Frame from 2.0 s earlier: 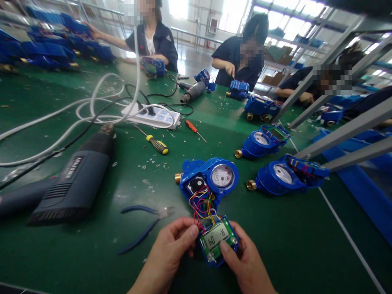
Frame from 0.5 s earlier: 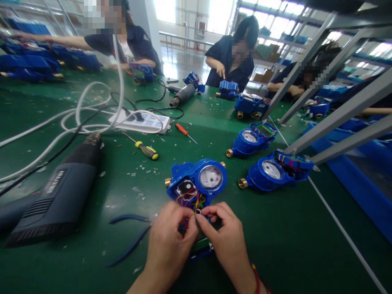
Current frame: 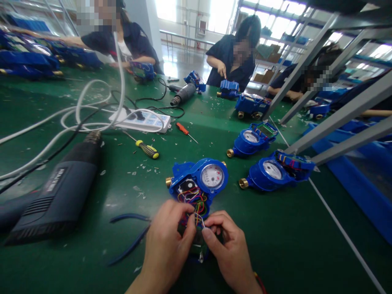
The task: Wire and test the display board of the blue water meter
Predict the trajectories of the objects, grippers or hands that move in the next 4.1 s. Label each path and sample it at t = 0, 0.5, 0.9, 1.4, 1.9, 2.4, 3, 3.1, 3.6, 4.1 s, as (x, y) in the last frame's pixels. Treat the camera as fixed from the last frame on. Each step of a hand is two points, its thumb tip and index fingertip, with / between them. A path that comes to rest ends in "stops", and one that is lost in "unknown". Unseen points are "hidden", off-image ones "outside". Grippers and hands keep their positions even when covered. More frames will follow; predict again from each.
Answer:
left hand: (191, 217)/(192, 216) (195, 237)/(197, 237) (195, 236)/(198, 238) (192, 231)/(193, 238) (192, 235)/(193, 221) (191, 233)/(193, 235) (190, 234)/(192, 240) (190, 233)/(192, 241) (188, 238)/(194, 236) (183, 238)/(190, 235)
right hand: (205, 227)/(204, 229) (205, 241)/(196, 238) (205, 242)/(196, 236) (206, 235)/(202, 236) (203, 237)/(202, 235) (204, 231)/(205, 232) (205, 232)/(208, 231) (206, 231)/(207, 232) (203, 232)/(205, 235) (205, 217)/(204, 229)

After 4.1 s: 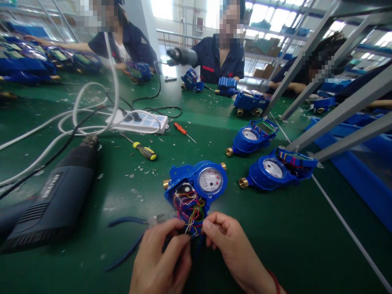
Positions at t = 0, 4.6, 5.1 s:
LCD display board in blue holder: (197, 247) (226, 234) (218, 243)
bundle of multicolored wires: (190, 213) (203, 214) (199, 215)
right hand: (202, 220)/(202, 232) (236, 205)/(229, 223) (217, 227)/(215, 222)

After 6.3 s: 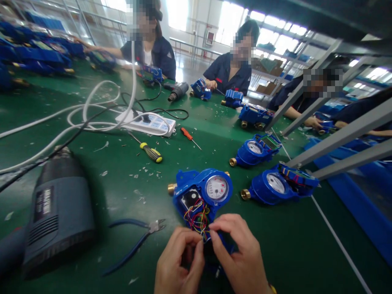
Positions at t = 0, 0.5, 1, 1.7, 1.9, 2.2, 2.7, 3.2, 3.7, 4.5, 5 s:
LCD display board in blue holder: (212, 255) (210, 257) (211, 259) (207, 261) (205, 261) (205, 263) (204, 264) (205, 266) (205, 266) (212, 260) (212, 257)
bundle of multicolored wires: (198, 220) (198, 222) (198, 220) (197, 220) (198, 220) (198, 219) (197, 221) (197, 221) (197, 219) (198, 218) (200, 212)
left hand: (201, 242)/(203, 248) (201, 247)/(204, 251) (200, 245)/(201, 250) (198, 246)/(198, 242) (200, 245)/(199, 245) (201, 240)/(200, 246) (203, 243)/(201, 250) (203, 239)/(203, 253) (198, 234)/(198, 252) (200, 240)/(205, 239) (199, 233)/(205, 233)
right hand: (215, 232)/(213, 229) (215, 235)/(212, 240) (211, 238)/(206, 235) (209, 238)/(202, 240) (209, 239)/(201, 242) (209, 239)/(201, 243) (208, 240)/(201, 243) (209, 242)/(200, 243) (210, 242)/(202, 243) (211, 241)/(208, 237) (211, 238)/(209, 241)

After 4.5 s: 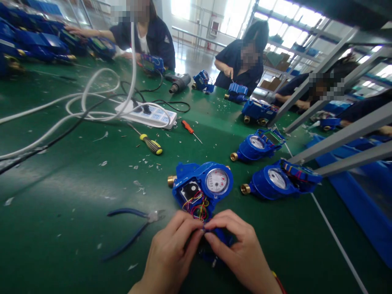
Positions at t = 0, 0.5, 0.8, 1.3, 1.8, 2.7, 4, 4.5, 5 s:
left hand: (199, 231)/(204, 230) (198, 224)/(204, 225) (198, 223)/(205, 224) (184, 218)/(191, 217) (191, 235)/(197, 229) (202, 233)/(210, 228) (192, 237)/(202, 233) (192, 234)/(199, 234) (193, 249)/(198, 250)
right hand: (210, 232)/(207, 229) (210, 229)/(208, 232) (212, 229)/(211, 230) (210, 228)/(213, 231) (215, 224)/(215, 209) (212, 223)/(212, 211) (207, 223)/(211, 207) (206, 233)/(204, 232) (207, 231)/(205, 239)

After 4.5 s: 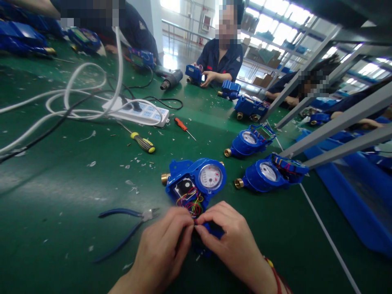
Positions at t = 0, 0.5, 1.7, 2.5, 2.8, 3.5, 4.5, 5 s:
left hand: (186, 229)/(193, 229) (187, 244)/(192, 245) (193, 230)/(195, 230) (194, 230)/(195, 237) (196, 230)/(195, 240) (197, 232)/(201, 229) (191, 227)/(197, 225) (189, 225)/(195, 226)
right hand: (200, 228)/(198, 227) (201, 225)/(199, 234) (204, 228)/(199, 229) (204, 227)/(202, 234) (205, 229)/(203, 234) (208, 225)/(206, 230) (204, 223)/(202, 225) (204, 228)/(202, 235)

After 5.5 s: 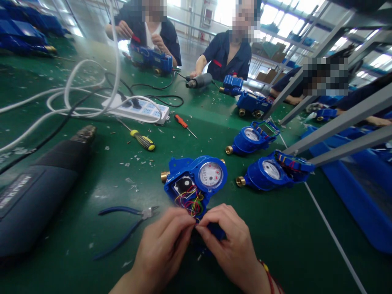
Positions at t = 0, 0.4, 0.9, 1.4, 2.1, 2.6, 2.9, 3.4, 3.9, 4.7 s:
left hand: (187, 227)/(195, 227) (185, 235)/(196, 232) (191, 228)/(200, 229) (190, 227)/(196, 227) (190, 229)/(199, 228) (187, 228)/(193, 227) (180, 228)/(183, 235) (181, 236)/(185, 223) (175, 238)/(176, 227) (183, 227)/(184, 212)
right hand: (200, 227)/(201, 229) (202, 231)/(198, 239) (204, 227)/(207, 230) (199, 228)/(197, 225) (204, 226)/(199, 226) (207, 221)/(203, 224) (213, 210)/(214, 221) (208, 228)/(204, 229) (210, 219)/(204, 235) (206, 225)/(204, 236)

